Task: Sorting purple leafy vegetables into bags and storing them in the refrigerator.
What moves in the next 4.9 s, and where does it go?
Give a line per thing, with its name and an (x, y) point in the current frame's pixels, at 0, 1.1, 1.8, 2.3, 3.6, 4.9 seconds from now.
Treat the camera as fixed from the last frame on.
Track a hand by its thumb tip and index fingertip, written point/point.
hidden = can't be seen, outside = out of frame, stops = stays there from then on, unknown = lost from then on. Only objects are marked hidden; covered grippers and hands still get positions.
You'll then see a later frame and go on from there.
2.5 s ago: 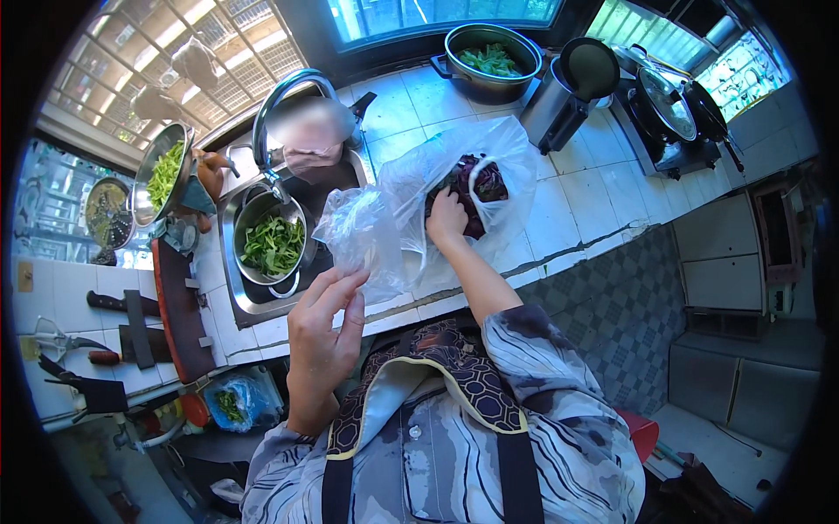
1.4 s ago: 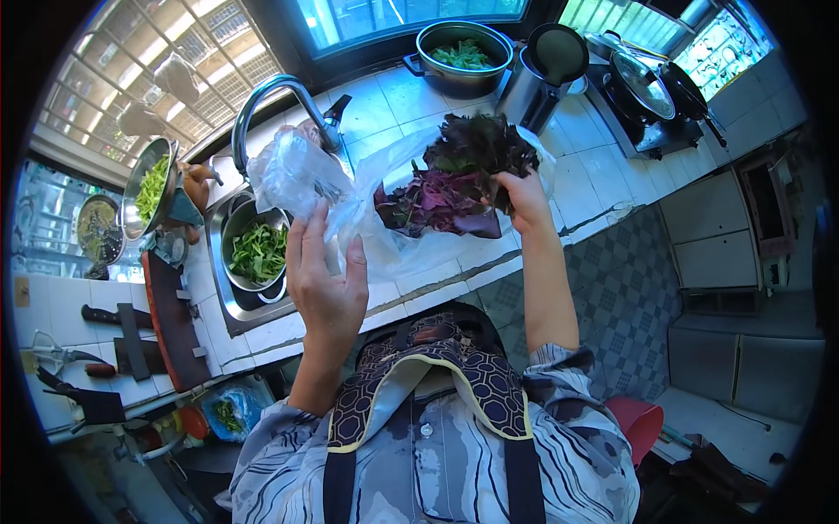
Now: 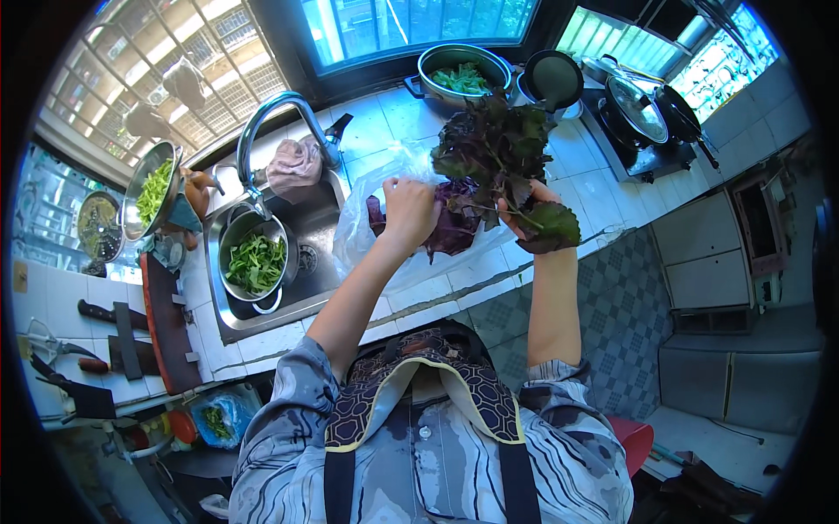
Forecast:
small clear plastic bag: (404, 165) (303, 175) (264, 183) hidden (327, 270) (347, 241)
bunch of dark purple-green perilla leaves: (498, 157) (428, 190) (459, 302) (323, 199) (258, 303) (281, 282)
left hand: (434, 211)/(431, 190) (402, 246)/(397, 213) (387, 298)/(352, 234) (332, 307)/(326, 264) (284, 337)/(288, 307) (316, 313)/(317, 276)
right hand: (524, 186)/(513, 180) (419, 266)/(420, 235) (408, 302)/(405, 278) (311, 257)/(313, 234) (431, 230)/(432, 230) (366, 294)/(359, 284)

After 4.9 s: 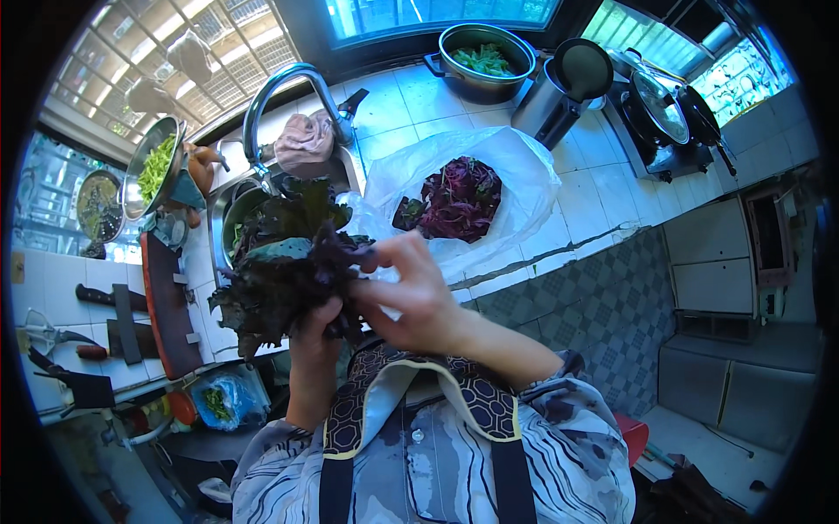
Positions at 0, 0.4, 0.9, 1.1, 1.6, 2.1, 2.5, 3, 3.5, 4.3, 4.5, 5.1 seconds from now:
small clear plastic bag: (361, 225) (359, 266) (353, 266) (351, 266) (341, 274) (356, 285) (354, 286) (349, 284) (337, 283) (327, 290) (322, 294) (335, 283)
bunch of dark purple-green perilla leaves: (288, 269) (276, 276) (268, 277) (266, 278) (259, 285) (268, 272) (271, 271) (261, 278) (252, 279) (240, 297) (235, 302) (247, 277)
pile of red-purple amaranth leaves: (459, 199) (456, 198) (458, 184) (451, 191) (445, 206) (443, 212) (452, 230) (447, 228) (475, 206) (477, 204) stops
large white plastic bag: (465, 199) (465, 199) (465, 199) (465, 199) (465, 199) (453, 215) (460, 213) stops
left hand: (325, 302)/(326, 261) (310, 307)/(307, 274) (303, 308)/(299, 276) (302, 307)/(296, 274) (292, 315)/(287, 283) (307, 308)/(303, 275) (305, 307)/(298, 276) (295, 309)/(291, 283) (280, 316)/(275, 290) (266, 330)/(259, 300) (263, 331)/(252, 299) (269, 311)/(266, 285)
right hand: (380, 284)/(374, 274) (457, 199)/(456, 184) (497, 138)/(491, 124) (477, 178)/(469, 153) (470, 204)/(490, 182) (456, 201)/(455, 179) (473, 200)/(459, 183) (460, 205)/(465, 178) (427, 214)/(429, 206) (399, 218)/(407, 206) (442, 184)/(456, 181) (472, 210)/(472, 207)

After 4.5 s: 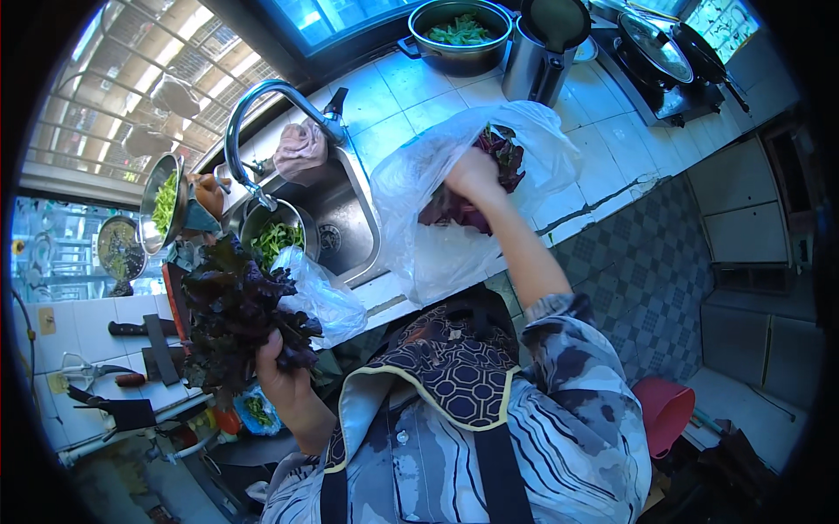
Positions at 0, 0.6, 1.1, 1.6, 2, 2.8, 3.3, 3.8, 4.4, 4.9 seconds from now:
small clear plastic bag: (324, 295) (335, 283) (336, 285) (440, 263) (407, 267) (344, 274) (356, 284) (355, 278) (377, 276) (370, 256)
bunch of dark purple-green perilla leaves: (243, 314) (249, 290) (247, 296) (353, 202) (294, 243) (248, 297) (252, 295) (253, 290) (276, 273) (264, 270)
pile of red-purple amaranth leaves: (478, 181) (481, 181) (469, 195) stops
left hand: (271, 337)/(259, 310) (273, 318)/(270, 294) (295, 341)/(273, 305) (376, 248)/(378, 222) (317, 281)/(340, 247) (276, 337)/(269, 299) (281, 327)/(279, 295) (265, 329)/(268, 293) (301, 305)/(308, 267) (280, 294)/(290, 254)
right hand: (439, 165)/(454, 159) (473, 186)/(473, 183) (441, 199)/(442, 198) (471, 226)/(477, 216) (373, 300)/(358, 283) (360, 228)/(358, 196) (495, 151)/(474, 139) (483, 151)/(479, 147) (559, 115)/(537, 118) (281, 319)/(277, 295)

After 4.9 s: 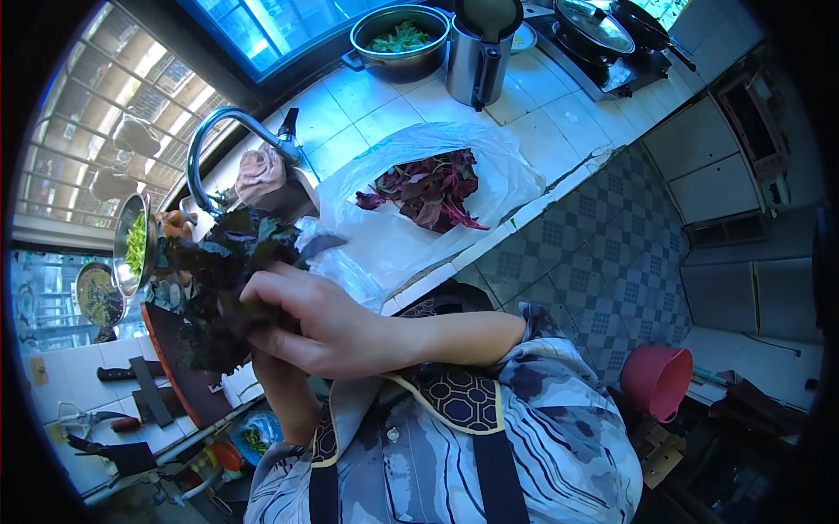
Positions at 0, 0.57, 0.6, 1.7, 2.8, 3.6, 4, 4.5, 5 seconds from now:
small clear plastic bag: (334, 262) (275, 276) (265, 254) (231, 280) (242, 216) (266, 219) (249, 235) (267, 285) (246, 306)
bunch of dark purple-green perilla leaves: (233, 286) (208, 324) (218, 332) (305, 309) (259, 212) (279, 209) (262, 228) (263, 284) (247, 308)
left hand: (252, 310)/(259, 271) (238, 316)/(240, 286) (239, 318)/(241, 289) (240, 320)/(238, 308) (271, 291)/(259, 279) (280, 286)/(268, 292) (237, 268)/(228, 277) (234, 269)/(239, 261) (215, 274)/(229, 263)
right hand: (252, 327)/(246, 305) (270, 368)/(254, 267) (267, 378)/(248, 267) (311, 291)/(293, 269) (271, 212)/(273, 180) (265, 198)/(258, 190) (245, 235)/(238, 214) (318, 286)/(312, 268) (305, 301)/(284, 290)

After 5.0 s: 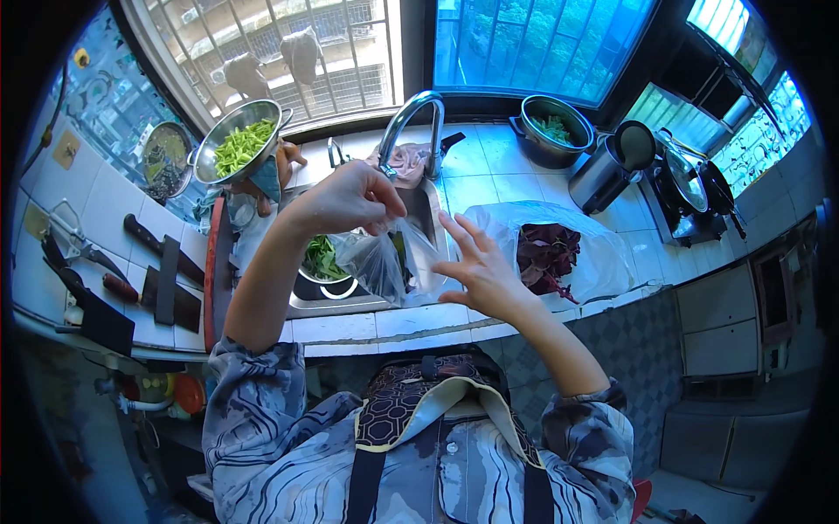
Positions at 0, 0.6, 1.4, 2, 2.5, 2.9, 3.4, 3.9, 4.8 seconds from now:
small clear plastic bag: (391, 259) (539, 328) (700, 331) (712, 332) (708, 340) (723, 335) (749, 345) (760, 387) (773, 394)
bunch of dark purple-green perilla leaves: (391, 262) (525, 335) (693, 342) (698, 340) (707, 321) (721, 325) (748, 337) (761, 377) (773, 391)
left hand: (383, 214)/(400, 214) (459, 284)/(484, 287) (716, 259)/(682, 218) (693, 361)/(692, 337) (697, 330)/(696, 316) (714, 342)/(713, 335) (748, 340)/(749, 337) (760, 382)/(759, 379) (774, 392)/(772, 394)
right hand: (446, 285)/(439, 266) (601, 375)/(610, 285) (704, 339)/(715, 313) (709, 358)/(722, 347) (697, 379)/(703, 356) (716, 358)/(735, 339) (742, 346)/(750, 343) (761, 389)/(763, 387) (771, 394)/(772, 397)

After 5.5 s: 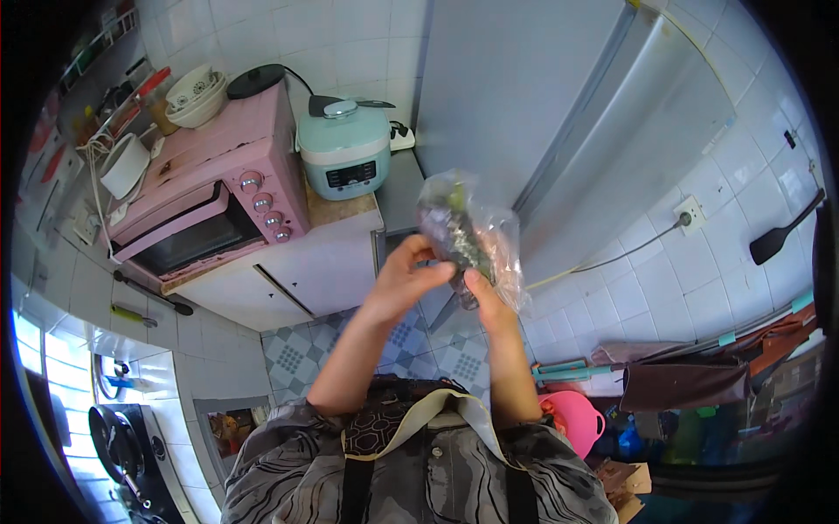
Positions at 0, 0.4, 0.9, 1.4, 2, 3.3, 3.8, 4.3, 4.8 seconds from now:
small clear plastic bag: (465, 242) (461, 262) (450, 277) (452, 284) (412, 285) (524, 260) (527, 284) (535, 252) (522, 214)
bunch of dark purple-green perilla leaves: (459, 242) (451, 268) (443, 288) (452, 287) (412, 285) (524, 260) (527, 285) (535, 252) (522, 214)
silver upper refrigerator door: (629, 151) (629, 151) (629, 151) (629, 151) (623, 166) (666, 285) (676, 254) stops
left hand: (451, 266)/(446, 245) (424, 267)/(434, 236) (428, 270)/(440, 249) (424, 298)/(429, 278) (391, 286)/(398, 277) (519, 259)/(516, 258) (516, 282)/(521, 273) (533, 257)/(541, 244) (500, 291)/(502, 281)
right hand: (468, 273)/(475, 230) (482, 279)/(464, 243) (471, 272)/(457, 262) (456, 260)/(451, 265) (493, 245)/(497, 235) (573, 380)/(569, 382) (542, 288)/(529, 273) (535, 265)/(537, 259) (526, 219)/(528, 218)

